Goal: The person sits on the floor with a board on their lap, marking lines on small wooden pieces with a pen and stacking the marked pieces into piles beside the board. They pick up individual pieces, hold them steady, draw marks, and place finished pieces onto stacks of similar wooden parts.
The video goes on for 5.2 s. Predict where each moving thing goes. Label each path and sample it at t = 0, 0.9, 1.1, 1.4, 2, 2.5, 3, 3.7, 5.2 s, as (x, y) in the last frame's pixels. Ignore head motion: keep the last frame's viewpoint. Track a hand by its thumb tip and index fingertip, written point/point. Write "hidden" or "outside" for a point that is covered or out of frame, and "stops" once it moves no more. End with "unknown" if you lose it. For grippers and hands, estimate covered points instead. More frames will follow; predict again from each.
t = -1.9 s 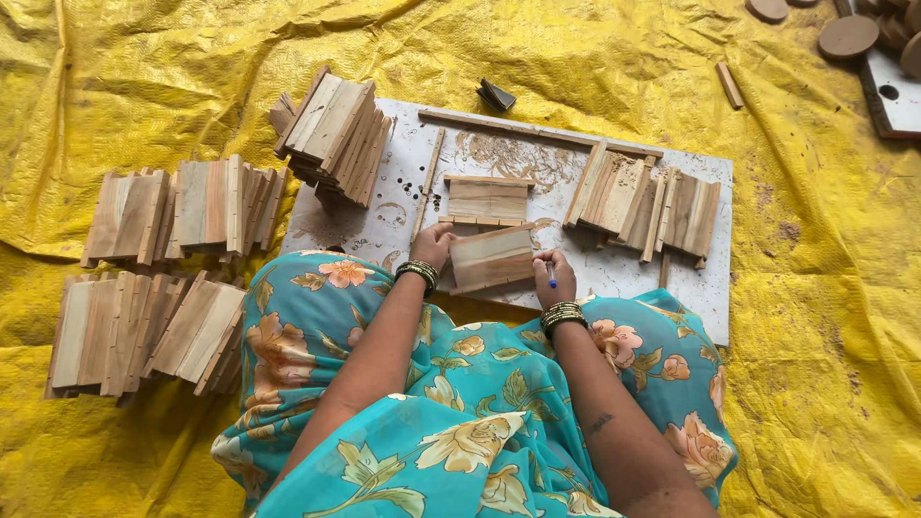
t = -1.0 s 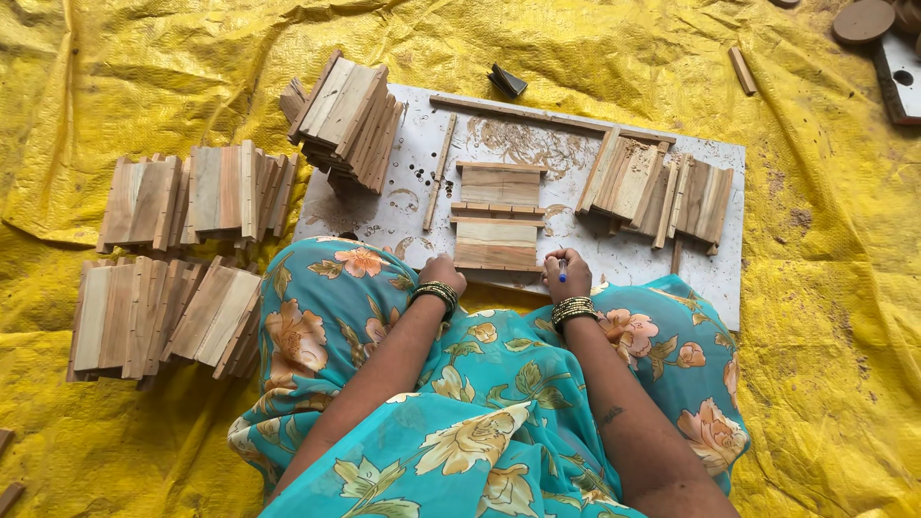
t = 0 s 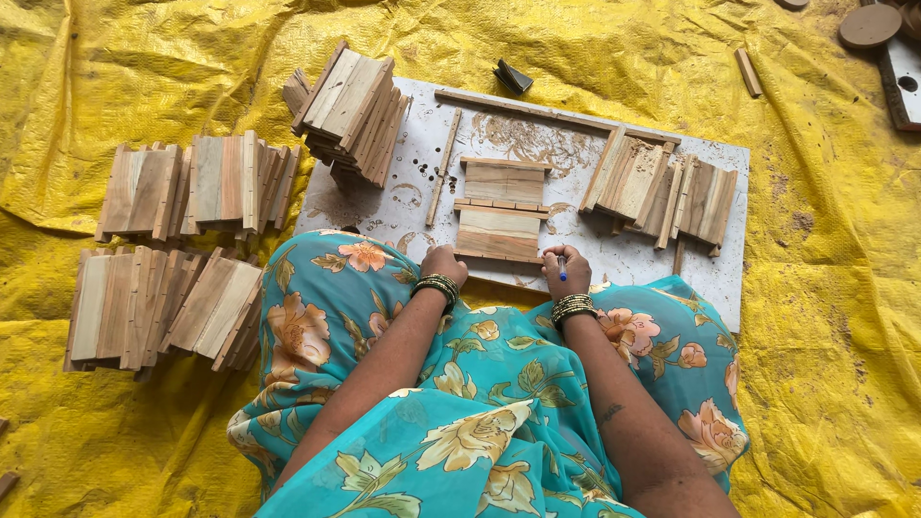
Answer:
blue-capped ballpoint pen: (561, 268) (559, 268) (560, 268) (560, 267) (558, 268) (575, 263) (608, 224) (585, 224) (577, 231)
left hand: (466, 258)/(451, 247) (464, 261)/(452, 251) (465, 261)/(452, 252) (465, 261)/(453, 251) (465, 262)/(453, 252) (480, 271)/(459, 224) (509, 288)/(514, 225) (511, 276)/(529, 210) (515, 274)/(534, 213)
right hand: (543, 245)/(542, 247) (543, 245)/(541, 247) (545, 244)/(542, 246) (544, 244)/(543, 245) (543, 245)/(543, 246) (556, 233)/(553, 234) (575, 200)/(564, 199) (549, 220)/(548, 216) (544, 223)/(547, 219)

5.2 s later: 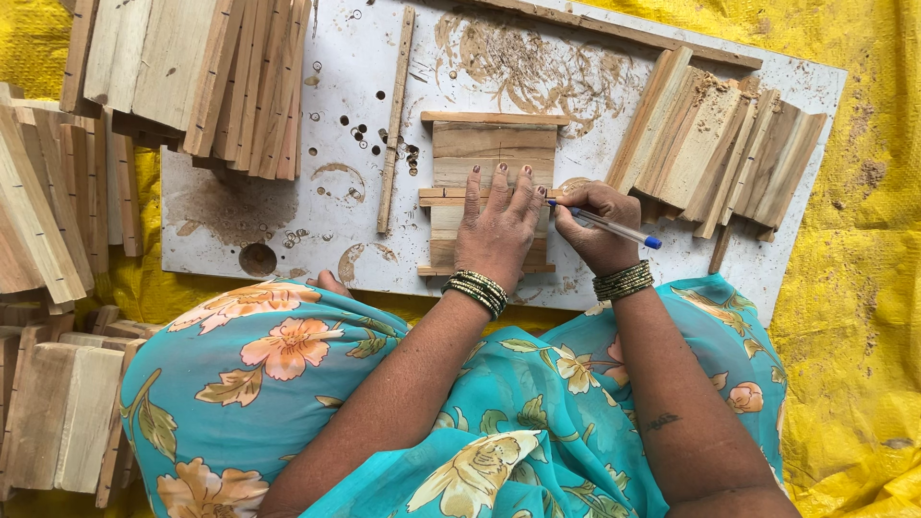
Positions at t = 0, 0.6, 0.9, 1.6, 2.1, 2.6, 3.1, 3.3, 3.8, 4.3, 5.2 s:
blue-capped ballpoint pen: (606, 223) (605, 224) (603, 222) (603, 223) (603, 223) (578, 225) stops
left hand: (513, 271)/(542, 187) (514, 271)/(543, 187) (514, 265)/(543, 185) (513, 245)/(542, 185) (517, 252)/(543, 183) (492, 229)/(502, 177) (503, 230)/(499, 203) (502, 233)/(499, 209) stops
right hand: (558, 206)/(561, 200) (558, 207)/(561, 201) (556, 204)/(559, 198) (556, 205)/(560, 199) (559, 203)/(564, 199) (533, 205)/(534, 197) stops

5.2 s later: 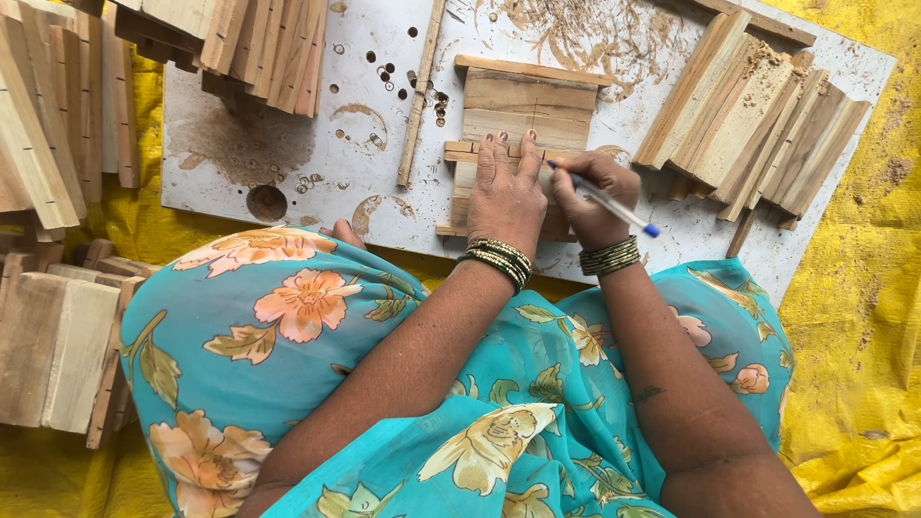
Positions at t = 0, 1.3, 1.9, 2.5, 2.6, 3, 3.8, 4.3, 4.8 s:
blue-capped ballpoint pen: (604, 199) (574, 198) (569, 202) (567, 204) (568, 205) (566, 202) (542, 204) stops
slatted wooden panel with pale stripe: (512, 197) (515, 196) (514, 200) (513, 200) (513, 200) (513, 200) (500, 204) stops
left hand: (521, 200)/(521, 176) (493, 176)/(497, 170) (488, 185)/(492, 174) (488, 186)/(490, 173) (488, 184)/(490, 173) (487, 184)/(489, 173) (479, 171)/(465, 151) (482, 169)/(464, 142) (472, 162)/(459, 143)
right hand: (560, 170)/(562, 165) (526, 167)/(530, 164) (521, 170)/(527, 168) (518, 171)/(526, 168) (519, 172)/(526, 171) (516, 171)/(525, 172) (487, 169)/(495, 164) stops

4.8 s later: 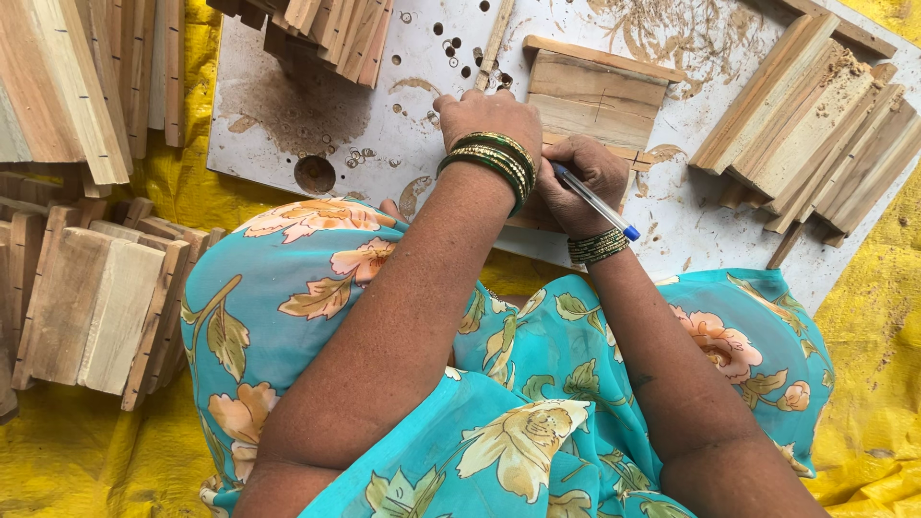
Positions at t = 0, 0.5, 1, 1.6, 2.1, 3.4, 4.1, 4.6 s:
blue-capped ballpoint pen: (593, 199) (592, 196) (591, 200) (705, 193) (594, 254) hidden (696, 259) (793, 364)
slatted wooden panel with pale stripe: (544, 199) (543, 198) (543, 197) (558, 189) (551, 190) (519, 129) outside hidden
left hand: (528, 151)/(514, 129) (527, 145)/(516, 127) (524, 152)/(510, 131) (479, 124)/(483, 112) (482, 192)/(479, 172) (467, 191)/(456, 94) outside outside
right hand: (536, 157)/(547, 155) (536, 155)/(546, 153) (535, 159)/(545, 156) (684, 138)/(669, 124) (577, 244)/(595, 224) (700, 213)/(705, 217) (698, 225)/(700, 222) (828, 314)/(805, 291)

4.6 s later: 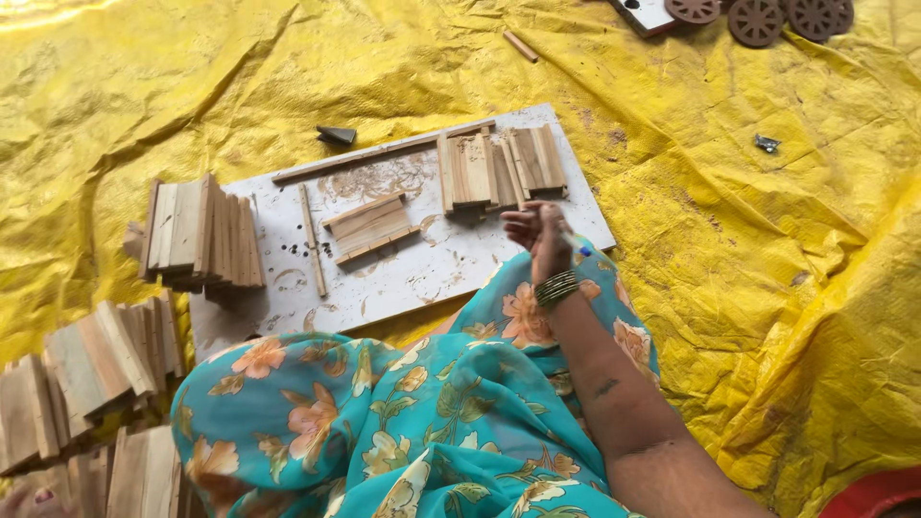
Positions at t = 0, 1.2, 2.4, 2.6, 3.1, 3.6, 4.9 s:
blue-capped ballpoint pen: (574, 240) (581, 165) (803, 295) (792, 307) (758, 244) (642, 204) (508, 232)
slatted wooden panel with dark grain: (537, 158) (543, 154) (781, 261) (765, 272) (643, 202) (531, 189) (426, 230)
left hand: outside (174, 378)/(186, 353) (167, 360)/(174, 343) (167, 361)/(175, 344) (186, 377)/(197, 353) (213, 367)/(220, 335) (370, 299)/(369, 284)
right hand: (545, 203)/(530, 204) (573, 154)/(586, 159) (812, 273)/(818, 279) (807, 286)/(814, 289) (716, 225)/(730, 230) (600, 198)/(598, 199) (475, 220)/(486, 222)

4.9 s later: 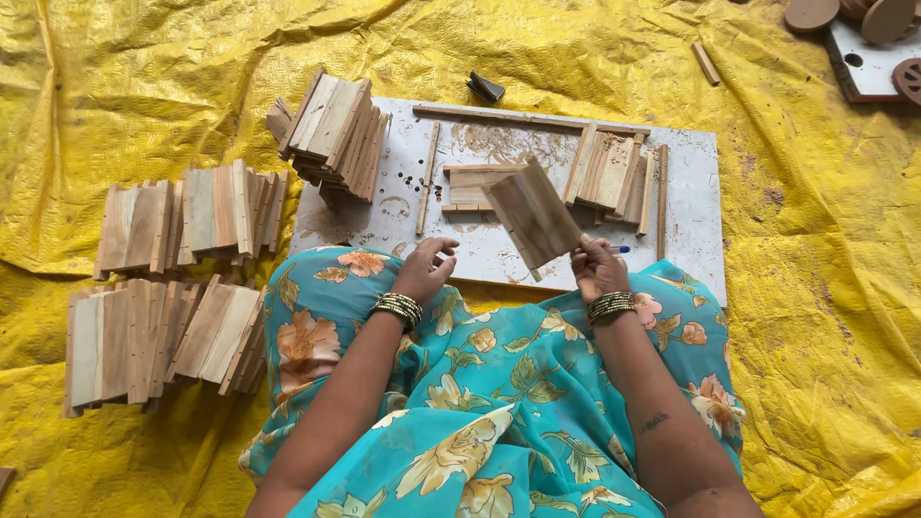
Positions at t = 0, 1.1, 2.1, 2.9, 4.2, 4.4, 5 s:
blue-capped ballpoint pen: (612, 250) (505, 272) (543, 246) stops
slatted wooden panel with dark grain: (532, 216) (498, 247) (493, 236) stops
left hand: (456, 259)/(459, 244) (458, 243)/(455, 234) (457, 250)/(455, 220) stops
right hand: (584, 226)/(594, 232) (491, 265)/(493, 264) (533, 227)/(538, 222) stops

